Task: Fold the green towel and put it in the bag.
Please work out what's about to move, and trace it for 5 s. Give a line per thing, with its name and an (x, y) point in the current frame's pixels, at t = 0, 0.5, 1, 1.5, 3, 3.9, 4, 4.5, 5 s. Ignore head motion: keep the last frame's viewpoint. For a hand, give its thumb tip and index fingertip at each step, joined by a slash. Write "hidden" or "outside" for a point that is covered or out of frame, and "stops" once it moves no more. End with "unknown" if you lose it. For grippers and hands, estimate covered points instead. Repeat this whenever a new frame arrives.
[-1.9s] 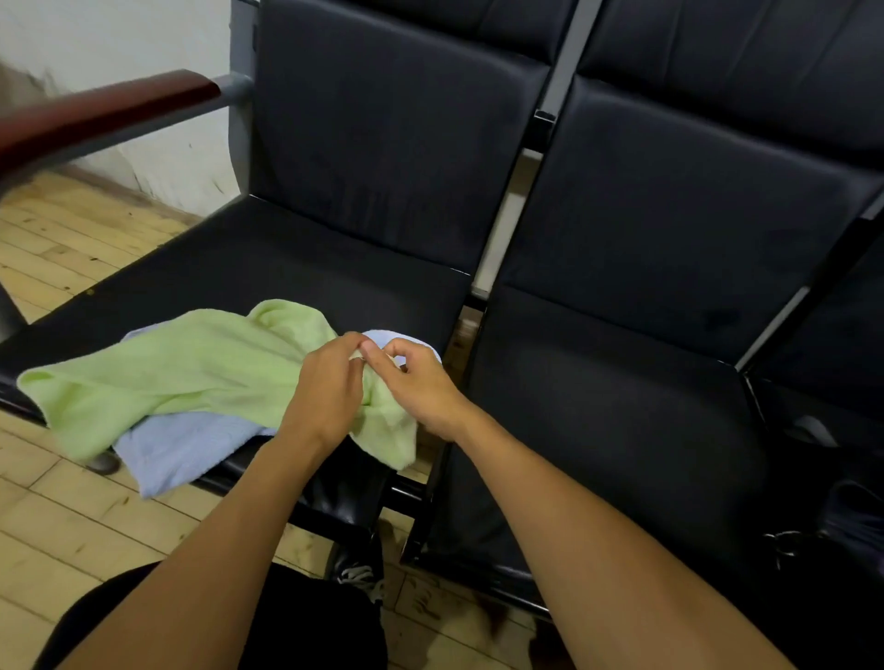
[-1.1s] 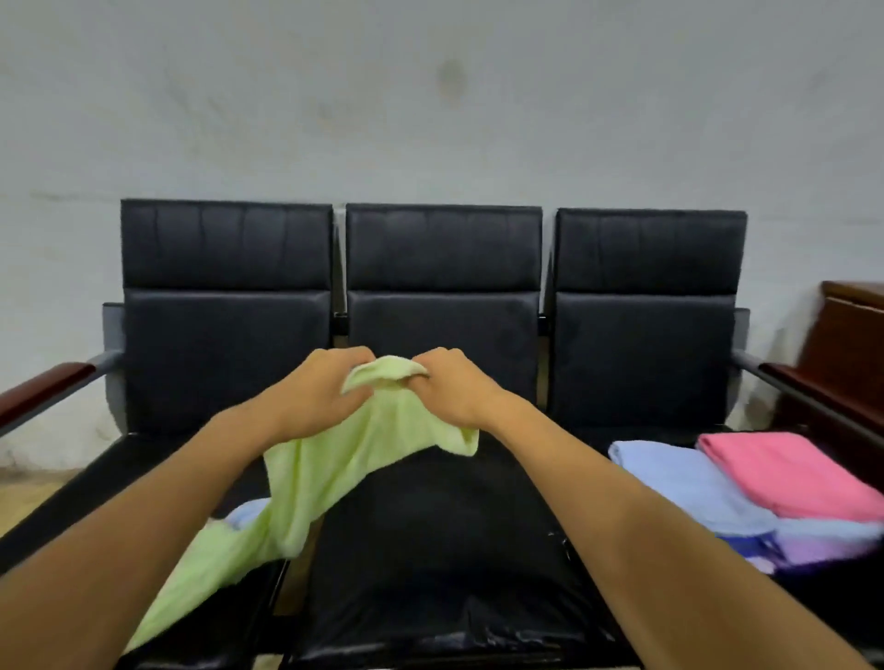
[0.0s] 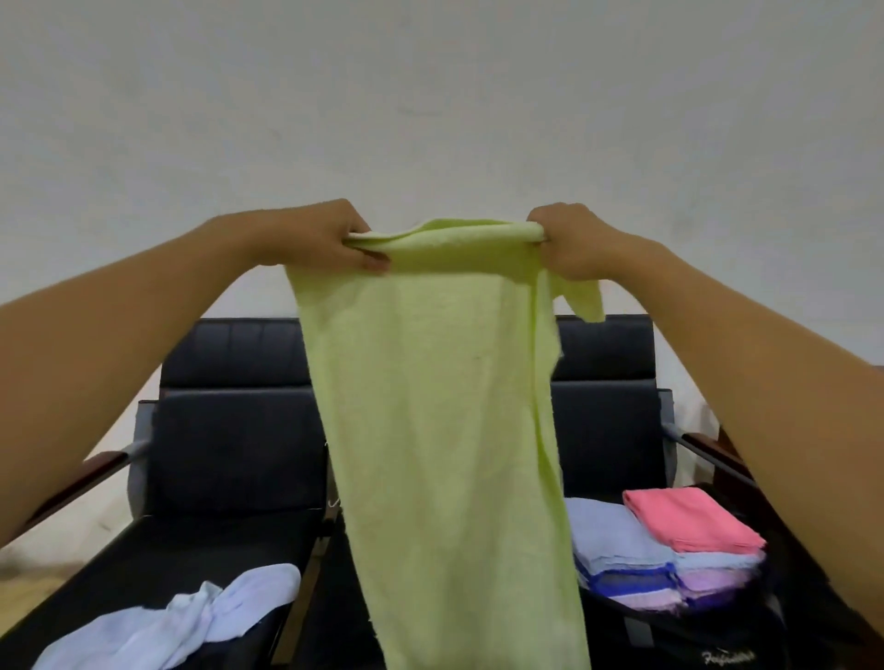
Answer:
green towel: (449, 456) (452, 424) (414, 521) (426, 431) (422, 636) (422, 616) (420, 619) (422, 612) (420, 607)
left hand: (388, 270)/(345, 270) (351, 215)/(360, 225) (358, 387)/(355, 383) (358, 404)/(358, 404) (359, 568)/(354, 585) (364, 539)/(357, 547) (367, 549)/(361, 554) (366, 569)/(364, 567) (370, 552)/(371, 552)
right hand: (557, 241)/(545, 251) (498, 278)/(562, 261) (508, 383)/(503, 378) (500, 384)/(498, 389) (484, 566)/(486, 573) (484, 529)/(486, 536) (481, 536)/(483, 541) (474, 555)/(476, 561) (460, 545)/(459, 542)

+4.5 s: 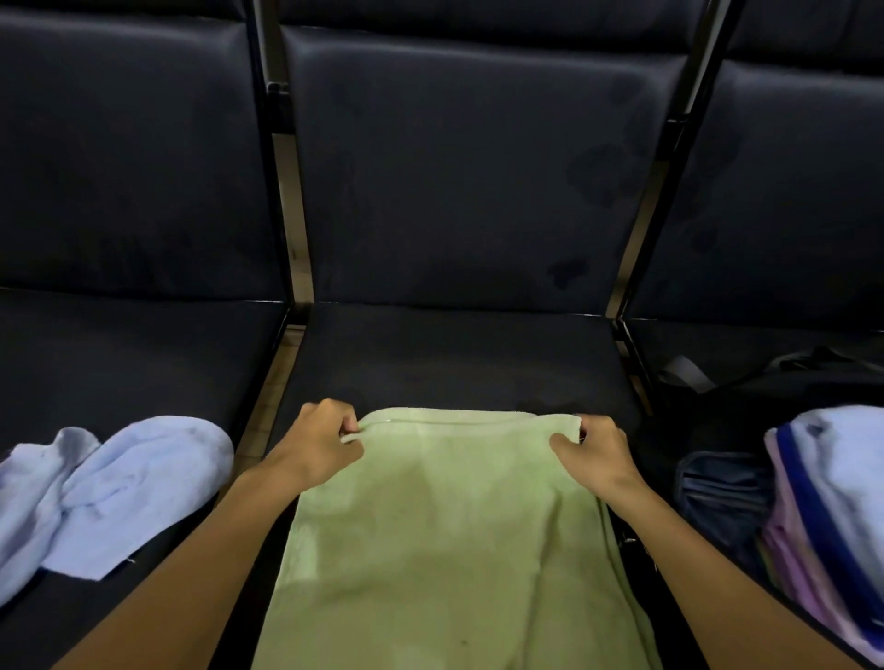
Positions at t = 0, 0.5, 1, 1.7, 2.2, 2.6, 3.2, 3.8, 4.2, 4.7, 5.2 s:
green towel: (456, 541) (454, 541) (450, 540) (451, 571) outside outside outside outside outside outside outside
left hand: (354, 443)/(349, 447) (362, 418)/(364, 418) (334, 408)/(335, 409) (297, 423)/(290, 428) (259, 493)/(256, 512) (163, 556)/(182, 520) (227, 475)/(277, 449) (259, 588)/(282, 581) outside/(527, 651) (489, 616)/(498, 595) (496, 653)/(487, 656)
right hand: (560, 441)/(563, 454) (539, 431)/(536, 423) (570, 422)/(569, 424) (613, 430)/(625, 434) (695, 490)/(714, 492) (796, 587)/(839, 620) (764, 495)/(751, 527) (681, 585)/(658, 588) (533, 666)/(501, 633) (511, 625)/(479, 584) (518, 646)/(483, 615)

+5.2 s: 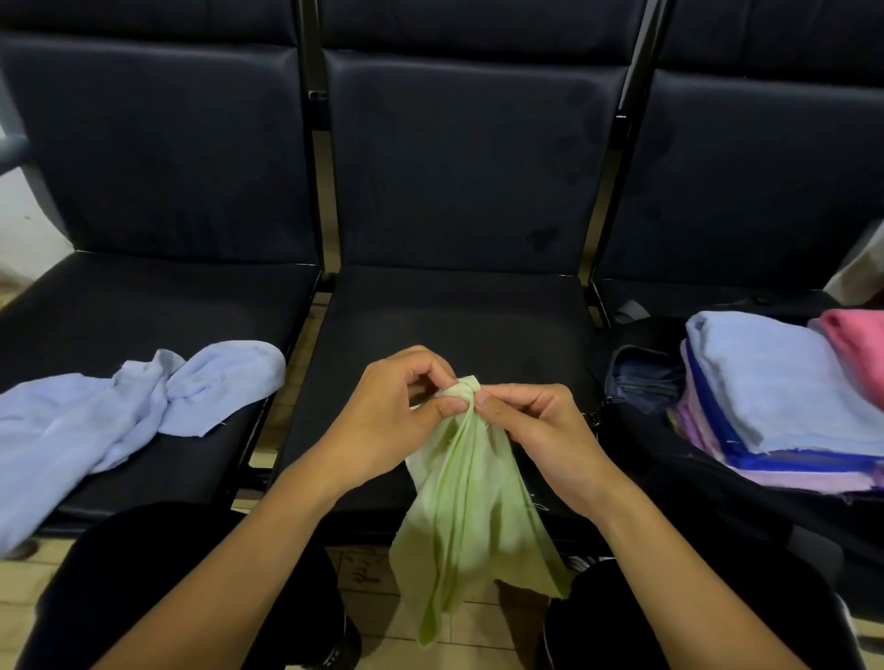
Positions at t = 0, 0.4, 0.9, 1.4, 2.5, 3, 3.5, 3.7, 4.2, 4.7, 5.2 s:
green towel: (467, 511) (461, 511) (471, 472) (432, 468) (438, 490) (426, 445) (434, 454) (426, 438) (408, 427) (476, 435) (487, 398)
left hand: (466, 403)/(460, 398) (462, 399)/(447, 390) (426, 399)/(409, 410) (422, 349)/(416, 368) (440, 404)/(430, 421) (400, 335)/(419, 340) (397, 330)/(414, 339) (397, 322)/(432, 330) (352, 303)/(402, 329) (439, 377)/(454, 376) (410, 373)/(425, 378)
right hand: (478, 398)/(460, 392) (454, 418)/(449, 394) (531, 370)/(515, 364) (522, 377)/(499, 381) (496, 415)/(473, 429) (513, 339)/(499, 358) (517, 348)/(490, 359) (489, 383)/(471, 371) (452, 451)/(432, 415) (524, 359)/(496, 355) (529, 377)/(532, 374)

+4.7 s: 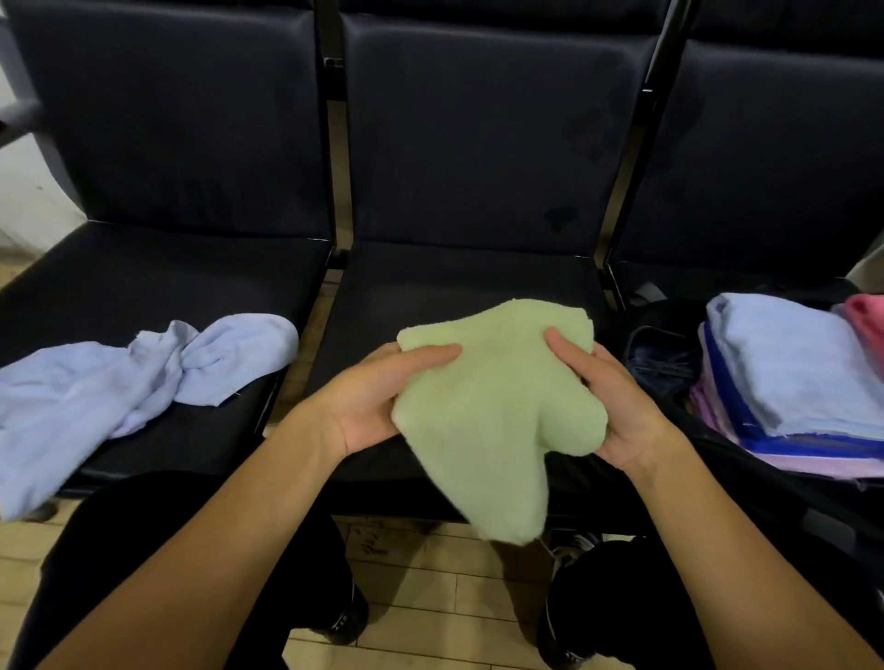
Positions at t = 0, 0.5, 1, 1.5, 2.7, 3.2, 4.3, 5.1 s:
green towel: (495, 407) (506, 371) (500, 361) (491, 351) (675, 357) (801, 358) (791, 356) (801, 348)
left hand: (459, 349)/(473, 349) (429, 345)/(447, 347) (425, 311)/(444, 339) (403, 321)/(424, 293) (659, 343)/(643, 250) (796, 346)/(772, 255) (775, 369)/(758, 323) (795, 366)/(808, 325)
right hand: (546, 332)/(517, 329) (549, 352)/(554, 348) (581, 325)/(582, 367) (570, 338)/(559, 319) (772, 341)/(782, 294) outside (868, 390)/(859, 373) (808, 355)/(809, 330)

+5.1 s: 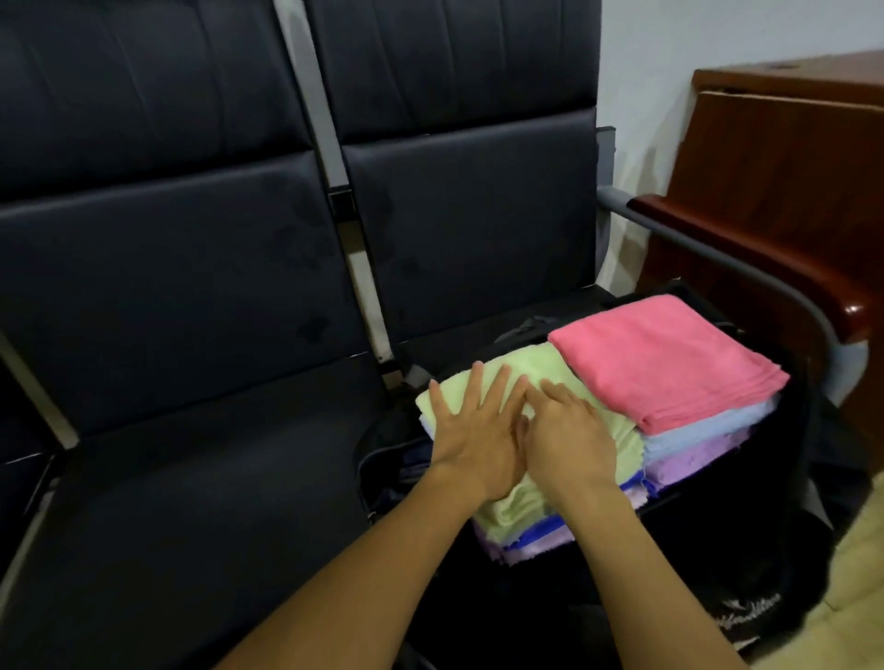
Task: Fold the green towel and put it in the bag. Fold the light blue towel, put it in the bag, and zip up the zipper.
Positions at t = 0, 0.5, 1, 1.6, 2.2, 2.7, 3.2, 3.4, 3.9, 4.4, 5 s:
left hand: (522, 423)/(521, 373) (329, 485)/(325, 400) outside outside outside unknown
right hand: (528, 407)/(526, 376) (335, 458)/(327, 452) outside outside outside unknown

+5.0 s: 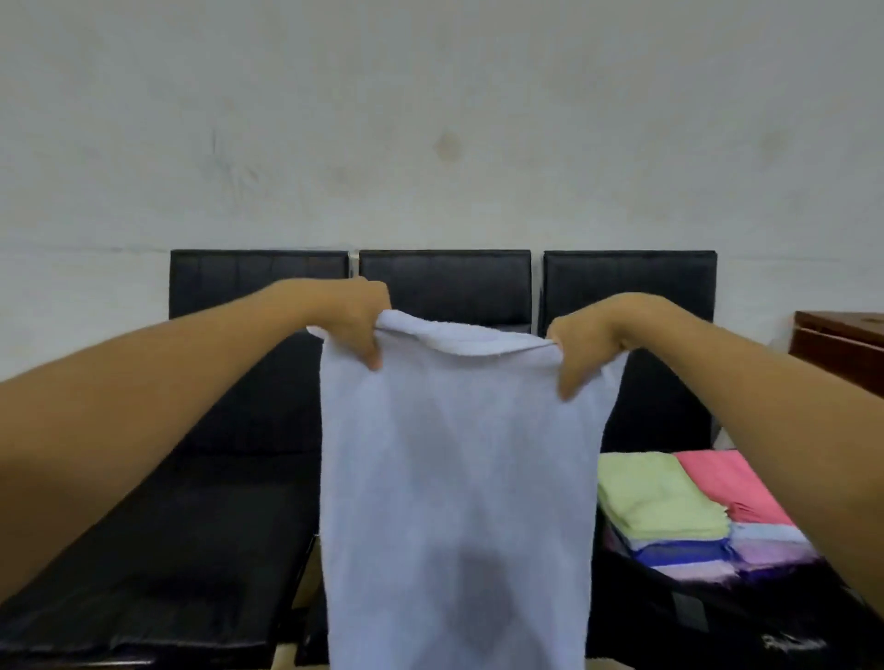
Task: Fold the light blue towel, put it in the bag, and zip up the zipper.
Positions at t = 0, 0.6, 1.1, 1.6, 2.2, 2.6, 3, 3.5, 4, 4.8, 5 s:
light blue towel: (459, 497) (467, 330) (444, 525) (443, 537) (439, 559) (442, 550) (442, 542) (437, 534) (435, 539) stops
left hand: (379, 367)/(371, 342) (388, 272)/(389, 276) (405, 536)/(399, 531) (411, 536)/(385, 545) (390, 544)/(386, 551) (397, 532)/(387, 534) (401, 543)/(397, 533) (385, 514)/(377, 511) (373, 519)/(370, 513) stops
right hand: (564, 394)/(563, 383) (553, 273)/(551, 285) (548, 509)/(552, 506) (530, 515)/(531, 520) (494, 537)/(471, 535) (511, 546)/(513, 553) (509, 520)/(504, 524) (494, 515)/(502, 520) (502, 528)/(502, 519) (490, 537)/(499, 527) (490, 521)/(497, 520)

